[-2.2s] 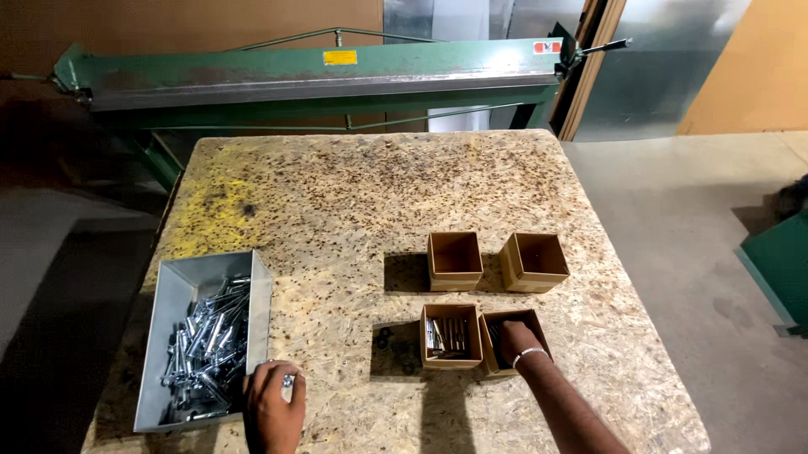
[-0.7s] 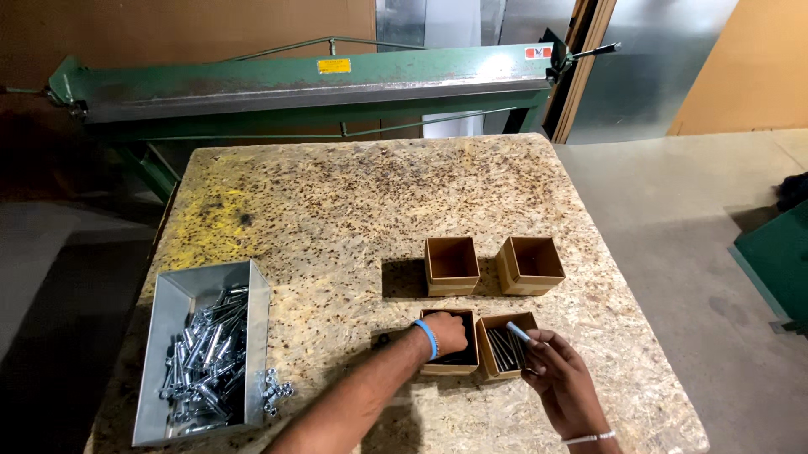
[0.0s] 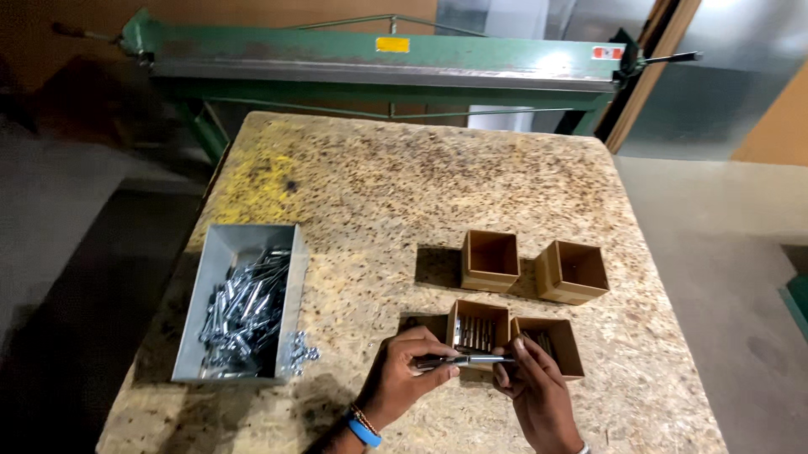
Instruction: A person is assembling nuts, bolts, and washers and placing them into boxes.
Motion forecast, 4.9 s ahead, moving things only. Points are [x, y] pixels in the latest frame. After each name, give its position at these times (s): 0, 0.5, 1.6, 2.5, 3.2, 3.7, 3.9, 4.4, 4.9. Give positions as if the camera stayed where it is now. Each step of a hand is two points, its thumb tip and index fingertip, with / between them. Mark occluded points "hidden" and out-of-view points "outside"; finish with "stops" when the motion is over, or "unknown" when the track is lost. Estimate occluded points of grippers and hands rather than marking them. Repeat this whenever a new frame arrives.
silver threaded bolt: [486, 359] [449, 402] [451, 400] [426, 384] [432, 387] [436, 372] [434, 376] [438, 378] [435, 385]
metal anchor sleeve: [437, 361] [437, 401] [453, 402] [431, 388] [437, 393] [441, 388] stops
flat metal washer: hidden hidden [401, 330] [411, 378] [423, 379] [427, 369] [423, 372] [422, 377] [417, 384]
silver hex nut: hidden hidden hidden hidden hidden [379, 351] [406, 372] [412, 378] [410, 385]
left hand: [459, 367]/[460, 354] [449, 403]/[449, 397] [399, 333]/[397, 325] [406, 386]/[412, 378] [328, 342]/[322, 345] [386, 356]/[385, 344] [407, 376]/[414, 366] [413, 380]/[417, 368] [413, 388]/[415, 373]
right hand: [515, 344]/[514, 354] [455, 386]/[450, 397] [451, 399]/[450, 400] [421, 374]/[419, 372] [432, 382]/[438, 384] [437, 370]/[438, 373] [434, 375]/[437, 380] [430, 376]/[438, 382] [426, 383]/[432, 389]

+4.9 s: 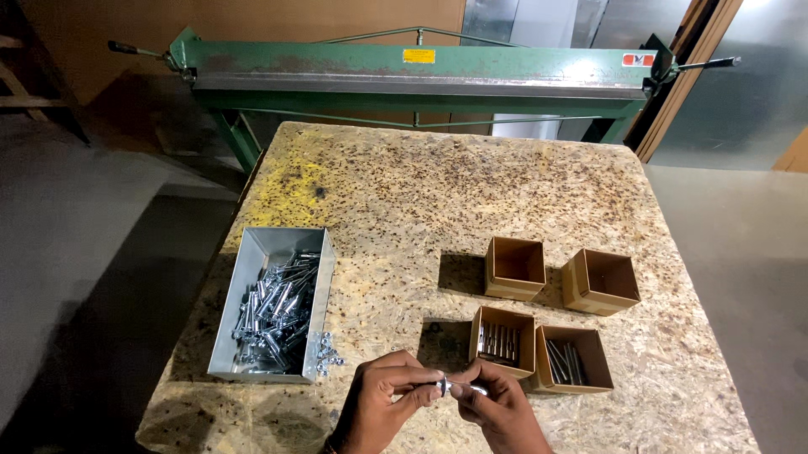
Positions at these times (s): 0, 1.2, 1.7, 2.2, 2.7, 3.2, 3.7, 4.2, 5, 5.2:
silver threaded bolt: [463, 388] [463, 392] [460, 390] [433, 392] hidden hidden hidden hidden hidden hidden
metal anchor sleeve: [473, 390] [472, 392] [469, 391] [437, 392] hidden hidden hidden hidden hidden hidden
flat metal washer: [444, 387] [445, 392] [441, 389] [427, 393] hidden hidden hidden hidden hidden hidden
silver hex nut: [439, 386] [440, 392] [436, 389] [420, 393] hidden hidden hidden hidden hidden hidden
left hand: [442, 388]/[445, 374] [407, 398]/[442, 385] [434, 392]/[436, 388] [422, 401]/[422, 386] [303, 326]/[297, 325] [318, 321]/[321, 321] [372, 345]/[372, 345] [438, 358]/[432, 355] [495, 344]/[492, 350] [499, 333]/[496, 337]
right hand: [454, 386]/[460, 392] [453, 394]/[463, 397] [450, 393]/[458, 395] [439, 386]/[441, 397] [513, 336]/[507, 327] [581, 352]/[580, 348] [563, 357]/[558, 357] [568, 359]/[564, 359] [629, 374]/[628, 384] [605, 374]/[596, 368]

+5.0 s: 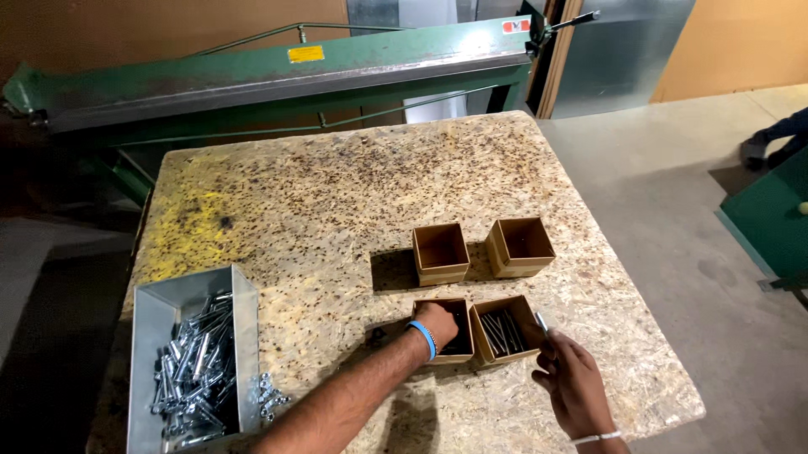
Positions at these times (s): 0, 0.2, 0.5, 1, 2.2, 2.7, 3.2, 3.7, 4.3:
silver threaded bolt: [543, 325] [536, 331] [479, 337] [415, 384] [432, 406] [400, 391] [369, 399] [377, 416] [402, 412]
metal anchor sleeve: hidden hidden [425, 341] [357, 410] [438, 407] [406, 394] [374, 403] hidden hidden
flat metal washer: hidden hidden hidden hidden hidden [385, 384] [363, 394] [372, 411] [395, 409]
left hand: [435, 331]/[435, 338] [436, 321]/[434, 325] [424, 325]/[424, 329] [372, 409]/[384, 388] [364, 347]/[367, 338] [381, 387]/[391, 371] [342, 429]/[340, 399] [289, 397]/[293, 395] [320, 392]/[320, 385]
right hand: [549, 332]/[549, 342] [529, 338]/[521, 335] [481, 348]/[473, 324] [420, 380]/[418, 389] [438, 408]/[435, 407] [408, 394]/[415, 403] [377, 400]/[377, 407] [384, 413]/[383, 421] [411, 416]/[412, 417]

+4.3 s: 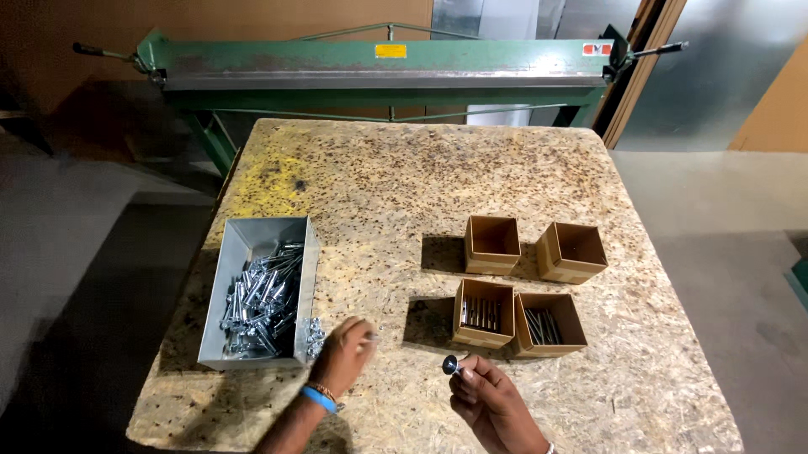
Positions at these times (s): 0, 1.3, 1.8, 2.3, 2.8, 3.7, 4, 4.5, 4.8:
silver threaded bolt: [456, 368] [448, 354] [430, 352] [395, 353] [378, 359] hidden hidden hidden hidden
metal anchor sleeve: hidden [458, 356] [440, 355] [403, 352] [387, 358] hidden hidden hidden hidden
flat metal washer: [449, 364] [428, 350] [418, 355] [382, 356] [366, 360] hidden hidden hidden hidden
silver hex nut: [370, 337] [422, 346] [409, 351] [375, 357] [361, 362] hidden hidden hidden hidden
silver threaded bolt: hidden hidden hidden hidden hidden hidden hidden [590, 300] [589, 327]
left hand: [373, 345]/[375, 339] [424, 348]/[423, 345] [397, 361]/[413, 348] [376, 345]/[378, 371] [378, 367]/[380, 360] [358, 321]/[356, 323] [414, 332]/[408, 332] [471, 320]/[469, 328] [476, 318]/[473, 323]
right hand: [464, 373]/[464, 375] [444, 355]/[446, 355] [434, 349]/[439, 356] [396, 351]/[404, 359] [394, 346]/[385, 346] [550, 324]/[552, 339] [547, 321]/[542, 325] [587, 304]/[579, 301] [592, 333]/[581, 321]

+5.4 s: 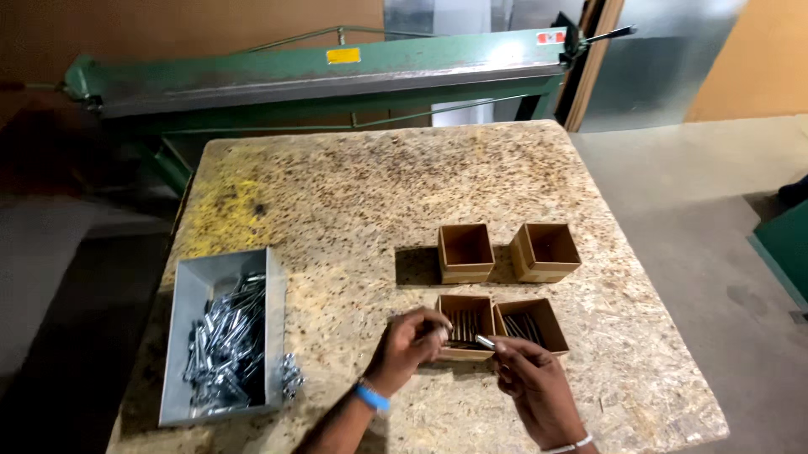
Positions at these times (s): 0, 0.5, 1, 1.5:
silver threaded bolt: [489, 343] [449, 390] [445, 402] [453, 386]
metal anchor sleeve: [439, 334] [426, 393] [449, 406] [456, 389]
left hand: [445, 336]/[449, 330] [443, 402]/[441, 386] [389, 336]/[387, 331] [387, 324]/[395, 320]
right hand: [498, 349]/[491, 341] [459, 368]/[439, 358] [448, 399]/[453, 405] [457, 381]/[467, 394]

